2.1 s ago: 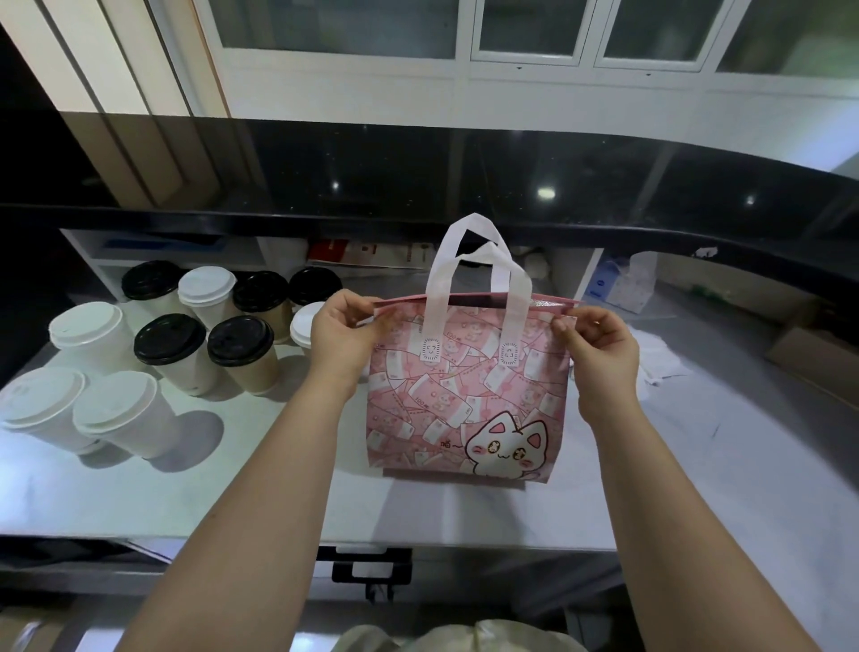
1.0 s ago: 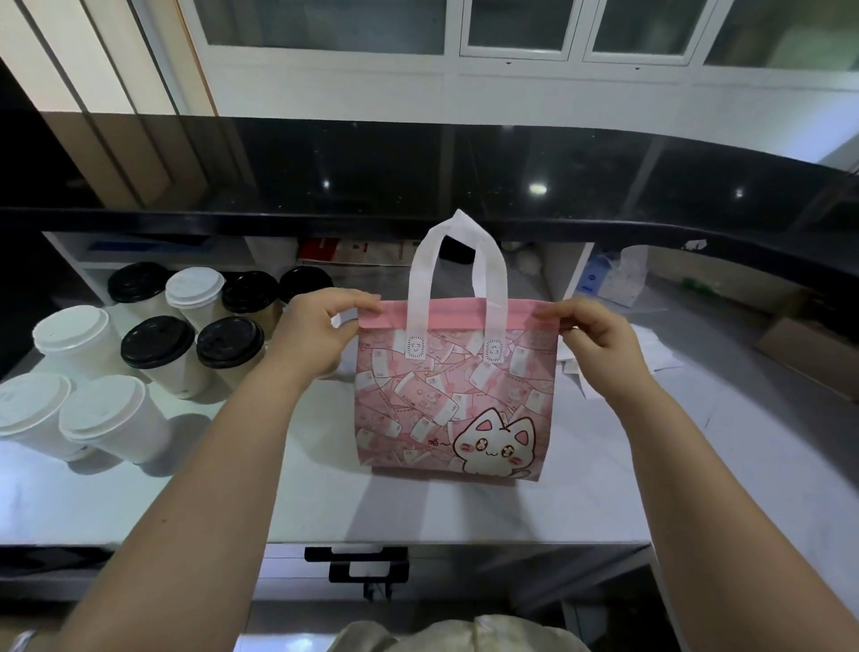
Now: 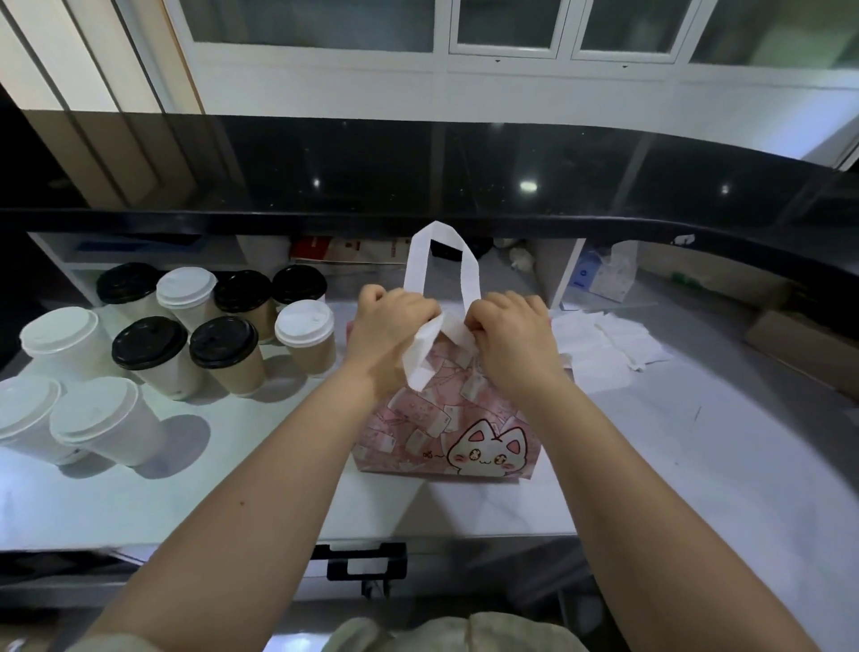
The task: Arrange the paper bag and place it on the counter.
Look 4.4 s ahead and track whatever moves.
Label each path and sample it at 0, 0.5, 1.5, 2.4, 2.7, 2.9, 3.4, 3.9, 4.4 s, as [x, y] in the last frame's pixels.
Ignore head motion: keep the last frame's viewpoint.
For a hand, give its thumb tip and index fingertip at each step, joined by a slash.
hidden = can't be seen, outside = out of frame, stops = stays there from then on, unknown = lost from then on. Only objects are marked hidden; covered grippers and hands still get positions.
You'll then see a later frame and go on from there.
pink cat-print bag: [448, 406] [448, 407] [445, 390] [458, 347] [462, 353] [477, 356] [665, 482] outside hidden
left hand: [433, 333]/[429, 335] [406, 325]/[393, 335] [352, 315]/[355, 312] [385, 417]/[381, 395] [380, 407]/[379, 384] [384, 399]/[386, 380] [509, 462]/[522, 442] outside unknown
right hand: [491, 330]/[476, 331] [515, 332]/[503, 334] [555, 316]/[533, 307] [523, 400]/[527, 381] [542, 415]/[544, 393] [560, 446]/[566, 417] outside unknown

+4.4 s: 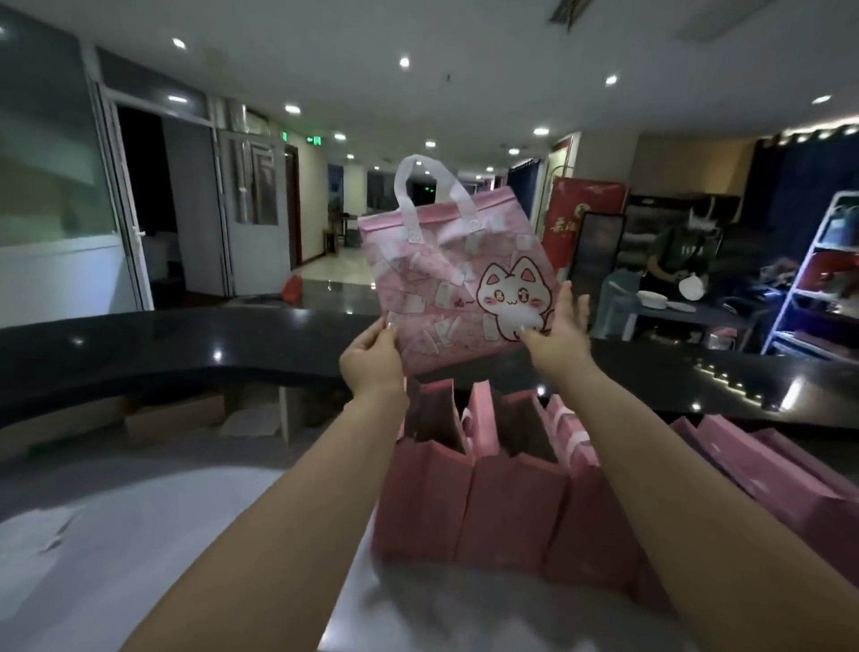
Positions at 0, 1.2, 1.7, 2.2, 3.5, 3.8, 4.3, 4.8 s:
pink cat-print bag: [456, 280] [719, 312] [732, 334] [764, 349] [751, 348] [753, 350] [767, 357] [768, 366]
left hand: [396, 327]/[392, 316] [720, 345]/[724, 342] [751, 355]/[754, 353] [754, 348]/[727, 339] [741, 368]/[745, 365] [740, 391]/[745, 385] [759, 392]/[765, 391] [776, 382]/[764, 368]
right hand: [521, 326]/[567, 279] [755, 375]/[758, 338] [755, 372]/[753, 354] [785, 367]/[785, 348] [782, 373]/[789, 369] [798, 390]/[803, 387] [816, 398]/[816, 395] [827, 372]/[827, 358]

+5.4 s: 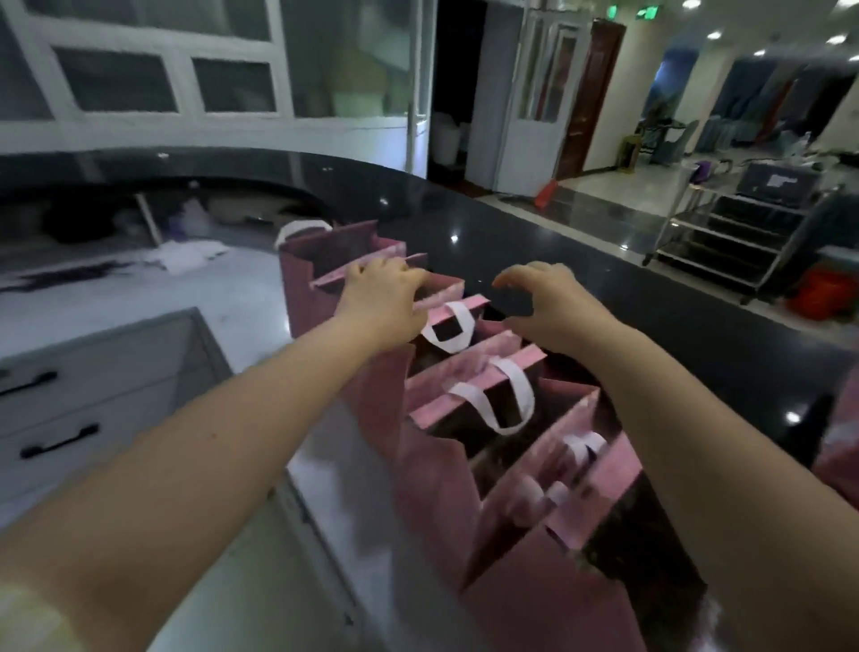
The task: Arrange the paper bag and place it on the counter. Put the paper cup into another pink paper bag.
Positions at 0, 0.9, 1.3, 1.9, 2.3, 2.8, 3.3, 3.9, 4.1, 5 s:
pink cat-print bag: [319, 276] [319, 276] [325, 297] [259, 278] [106, 263] [24, 272] stops
left hand: [425, 309]/[426, 279] [226, 257]/[239, 242] [295, 270]/[315, 258] [185, 244]/[191, 240] outside/[7, 224] outside outside outside outside outside
right hand: [501, 321]/[492, 279] [277, 253]/[277, 245] [366, 247]/[370, 231] [276, 209]/[275, 211] [118, 201]/[127, 204] [37, 218]/[38, 221] outside outside outside outside

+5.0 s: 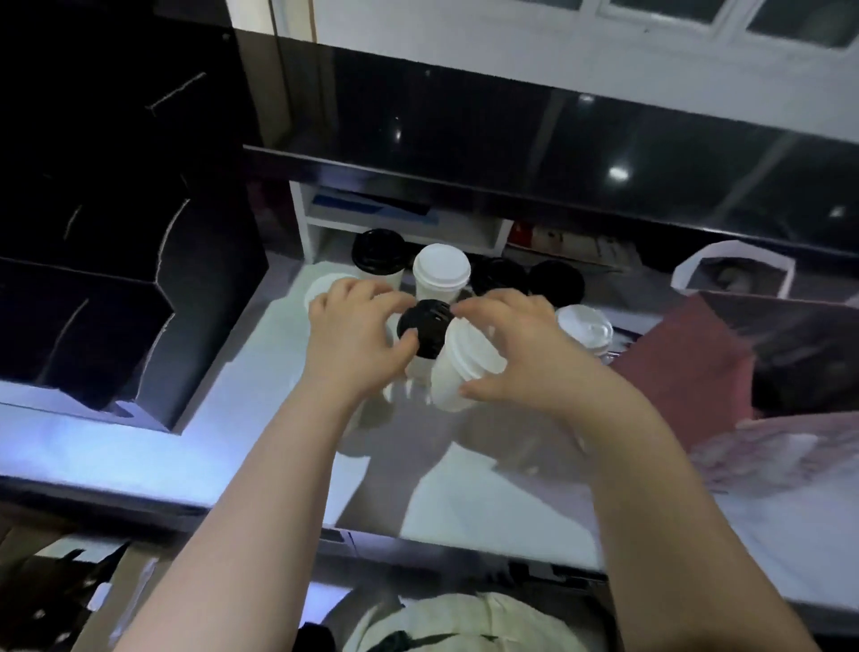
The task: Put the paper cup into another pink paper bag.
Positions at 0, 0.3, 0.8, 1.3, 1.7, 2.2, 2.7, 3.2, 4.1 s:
pink cat-print bag: [745, 403] [745, 403] [723, 430] [733, 418] [745, 428] [745, 435] [760, 438] [760, 441] [732, 408]
white paper cup with white lid: [464, 366] [679, 268] outside [766, 436] [687, 415] [683, 422] [678, 422] [671, 428] [693, 443]
left hand: [413, 328]/[412, 301] [570, 266]/[585, 243] [781, 355]/[772, 345] [773, 460]/[834, 321] [774, 479]/[835, 341] [751, 461]/[832, 350] [784, 504]/outside [791, 505]/outside [774, 374]/[786, 319]
right hand: [458, 387]/[448, 302] [677, 294]/[738, 188] outside [774, 420]/[765, 358] [721, 435]/[713, 361] [722, 447]/[704, 374] [710, 448]/[697, 368] [708, 457]/[695, 382] [820, 375]/[809, 346]

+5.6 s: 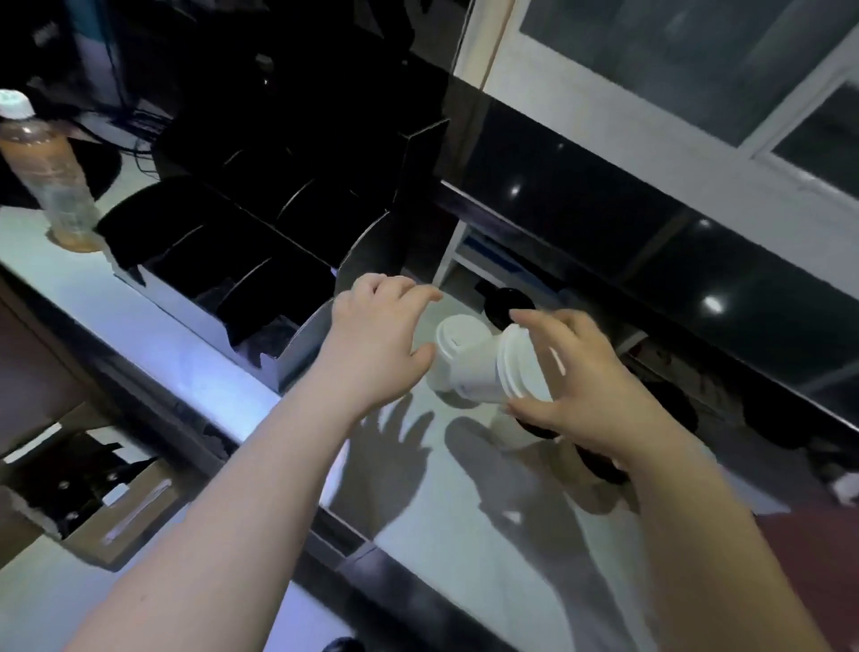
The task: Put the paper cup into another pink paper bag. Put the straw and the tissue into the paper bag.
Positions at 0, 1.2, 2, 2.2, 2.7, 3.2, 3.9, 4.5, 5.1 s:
pink cat-print bag: [812, 578] outside outside outside outside outside outside stops
white paper cup with white lid: [502, 368] outside outside outside outside outside stops
left hand: [435, 338]/[440, 288] outside outside outside outside outside outside outside outside
right hand: [503, 405]/[511, 311] outside outside outside outside outside outside outside outside

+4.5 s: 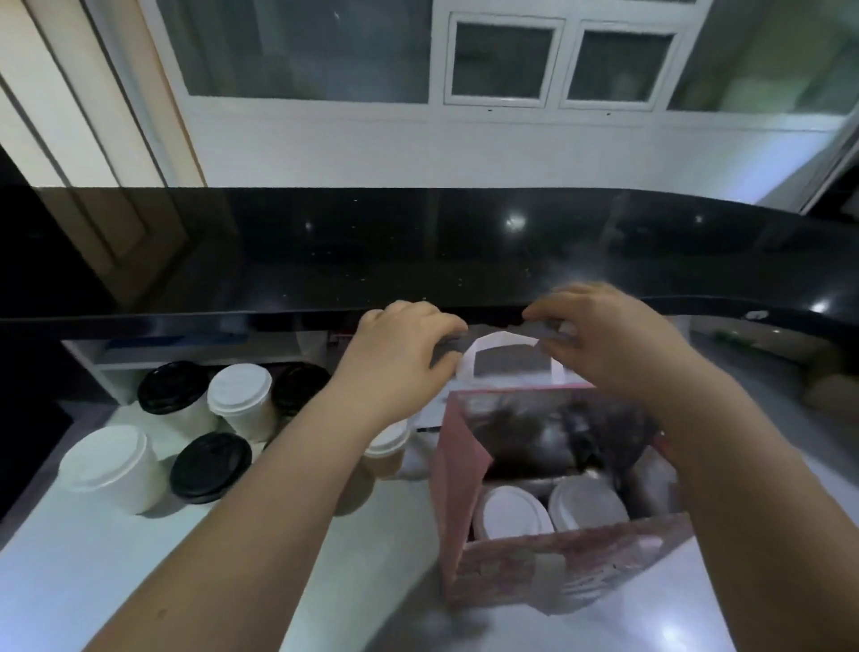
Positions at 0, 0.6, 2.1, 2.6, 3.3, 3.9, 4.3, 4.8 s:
pink cat-print bag: [557, 511] [557, 511] [557, 511] [557, 511] [557, 511] [585, 524] [579, 537] [633, 543]
small bunch of black straws: hidden hidden [534, 400] [583, 359] [654, 320] [643, 408] [538, 436] hidden
left hand: [458, 348]/[468, 323] [613, 345]/[623, 331] [544, 386]/[558, 364] [582, 337]/[604, 319] [564, 383]/[585, 344] [560, 491]/[545, 373] [551, 501]/[538, 374] [633, 424]/[635, 367]
right hand: [539, 339]/[522, 312] [650, 347]/[632, 325] [554, 397]/[545, 397] [628, 380]/[610, 362] [744, 370]/[714, 350] [727, 422]/[700, 419] [603, 425]/[563, 406] [679, 405]/[642, 388]

